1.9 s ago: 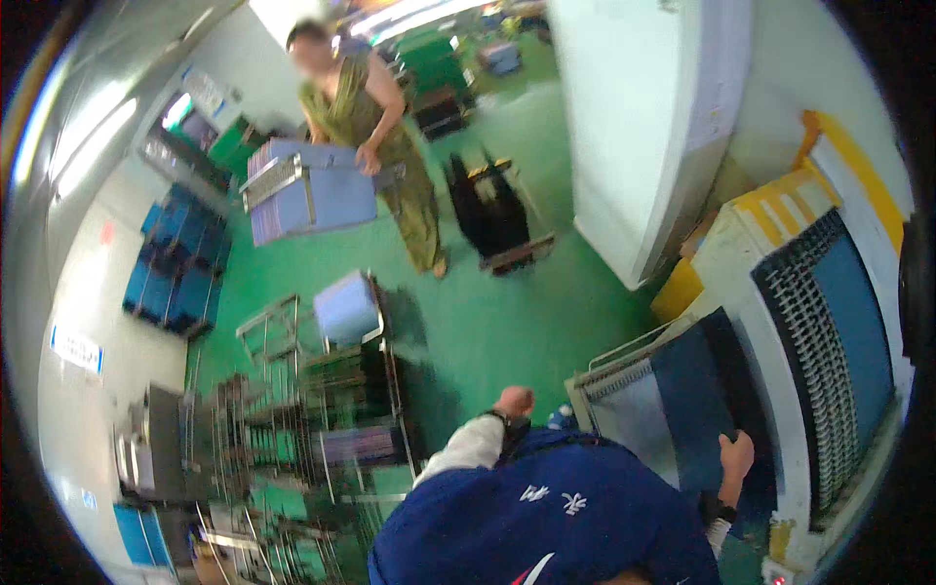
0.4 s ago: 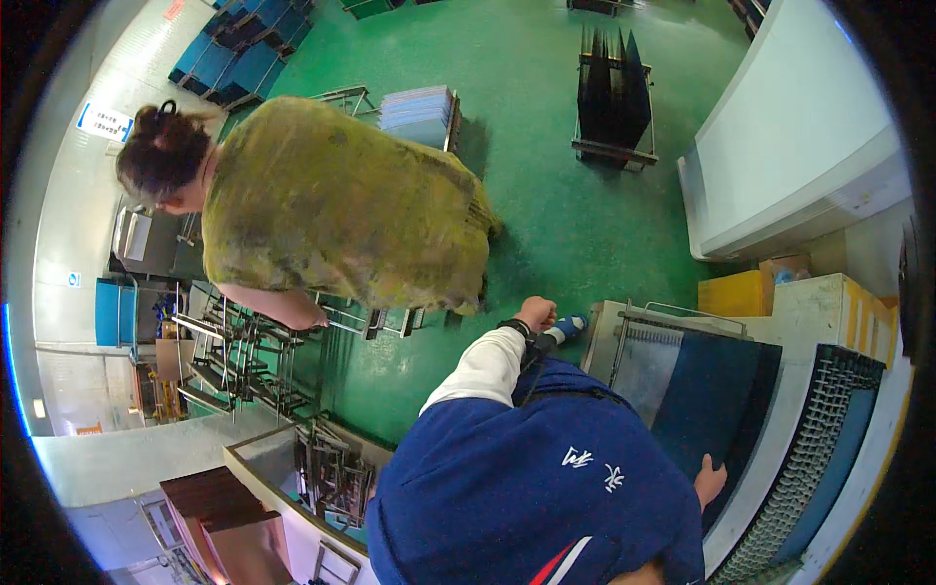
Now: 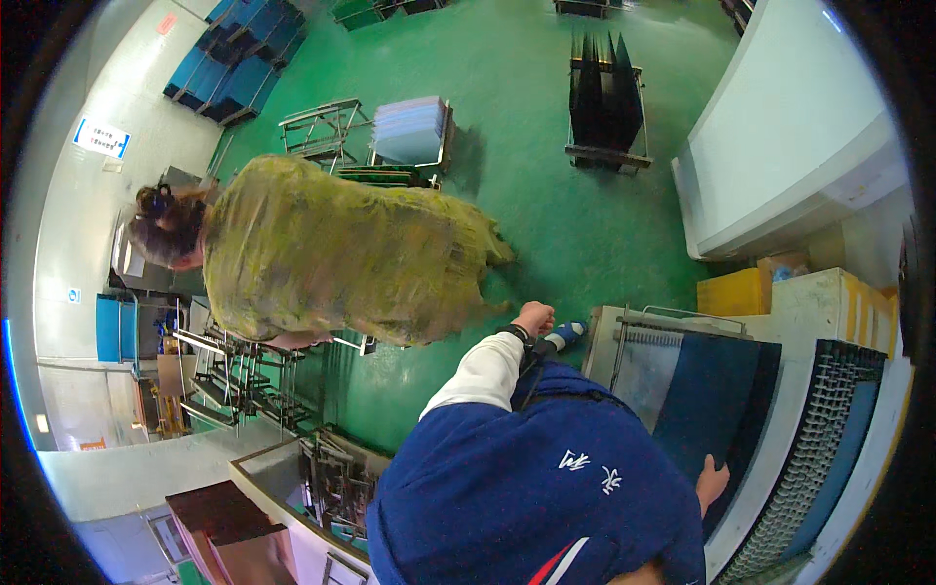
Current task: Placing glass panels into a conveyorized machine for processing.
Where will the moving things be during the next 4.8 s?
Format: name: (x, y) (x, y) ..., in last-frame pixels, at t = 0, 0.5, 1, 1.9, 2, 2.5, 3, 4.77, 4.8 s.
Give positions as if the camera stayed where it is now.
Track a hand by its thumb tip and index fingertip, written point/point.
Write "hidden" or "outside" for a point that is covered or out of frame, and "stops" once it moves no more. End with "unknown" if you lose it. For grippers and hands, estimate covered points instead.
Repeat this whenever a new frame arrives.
left hand: (554, 311)/(548, 314) (571, 299)/(568, 301) (588, 300)/(586, 301) (609, 306)/(602, 310) (605, 306)/(599, 311) (595, 299)/(590, 301) (593, 298)/(587, 300) (582, 301)/(576, 302) (583, 301)/(577, 303)

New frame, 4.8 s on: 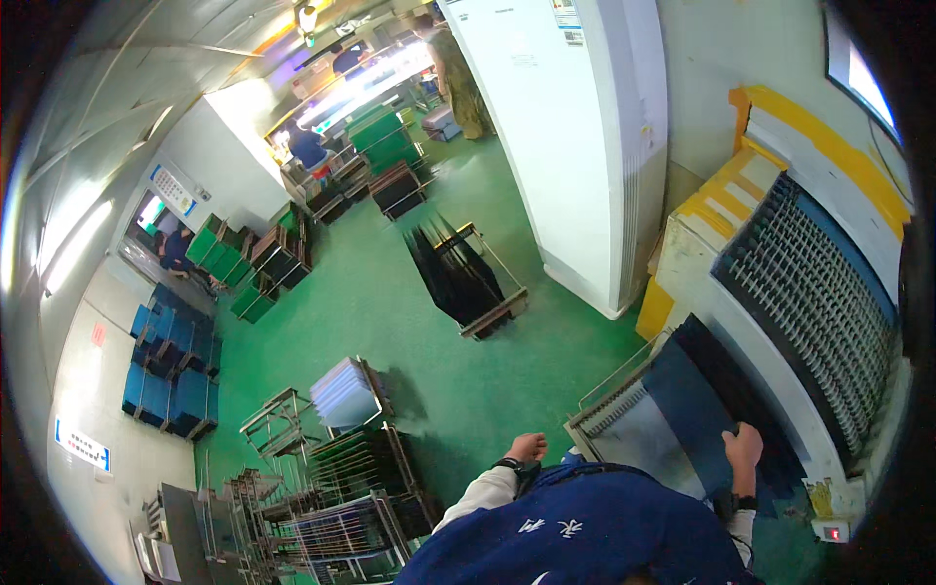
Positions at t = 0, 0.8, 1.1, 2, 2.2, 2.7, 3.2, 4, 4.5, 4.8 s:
blue glass panel: (696, 418) (696, 418) (696, 418) (696, 418) (696, 418) (696, 418) (708, 414) (811, 331) (839, 332) (851, 320)
right hand: (727, 437)/(740, 430) (727, 436)/(740, 428) (728, 436)/(741, 427) (727, 437)/(740, 428) (727, 437)/(740, 427) (727, 438)/(739, 429) (738, 437)/(752, 429) (816, 439)/(829, 422) (833, 391)/(834, 389) (842, 353)/(839, 352)

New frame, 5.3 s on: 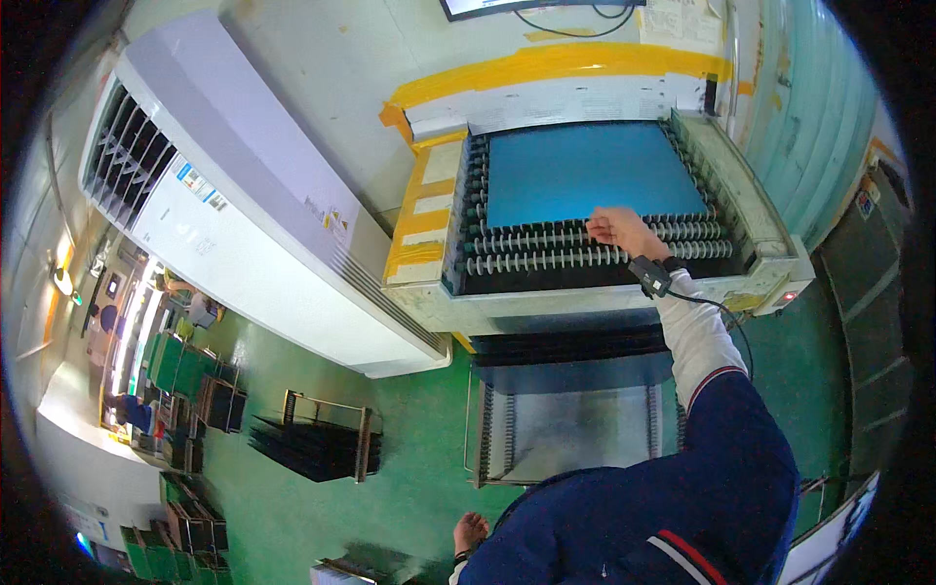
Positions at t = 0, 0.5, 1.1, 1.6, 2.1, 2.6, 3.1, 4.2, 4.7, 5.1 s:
blue glass panel: (570, 376) (570, 376) (570, 376) (570, 376) (570, 376) (570, 376) (559, 377) (571, 298) (611, 233) (609, 243)
left hand: (467, 514)/(471, 520) (464, 517)/(467, 523) (475, 520)/(478, 522) (473, 499)/(473, 503) (474, 500)/(474, 505) (475, 501)/(475, 506) (475, 503)/(479, 503) (477, 500)/(475, 506) (475, 497)/(476, 501) (475, 507)/(477, 511)
right hand: (599, 211)/(594, 219) (593, 219)/(599, 208) (577, 242)/(577, 234) (608, 372)/(607, 359) (604, 372)/(601, 359) (600, 374)/(602, 363) (597, 373)/(598, 358) (677, 284)/(672, 273) (687, 291)/(682, 280) (656, 285)/(656, 285)

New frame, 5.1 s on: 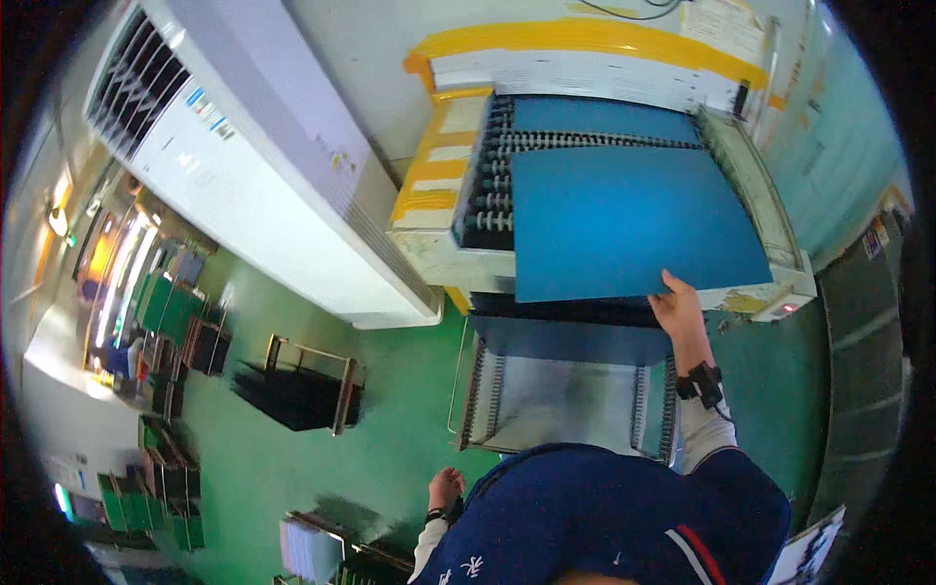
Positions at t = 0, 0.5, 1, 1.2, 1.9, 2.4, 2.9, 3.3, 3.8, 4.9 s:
blue glass panel: (629, 219) (628, 207) (632, 203) (631, 200) (636, 194) (566, 178) stops
right hand: (667, 270)/(667, 270) (642, 267)/(637, 272) (636, 265)/(628, 274) (630, 264)/(622, 273) (629, 265)/(616, 271) (601, 309)/(601, 310) (600, 331)/(602, 320) (598, 341)/(605, 333) (597, 335)/(605, 324) (597, 335)/(605, 325)

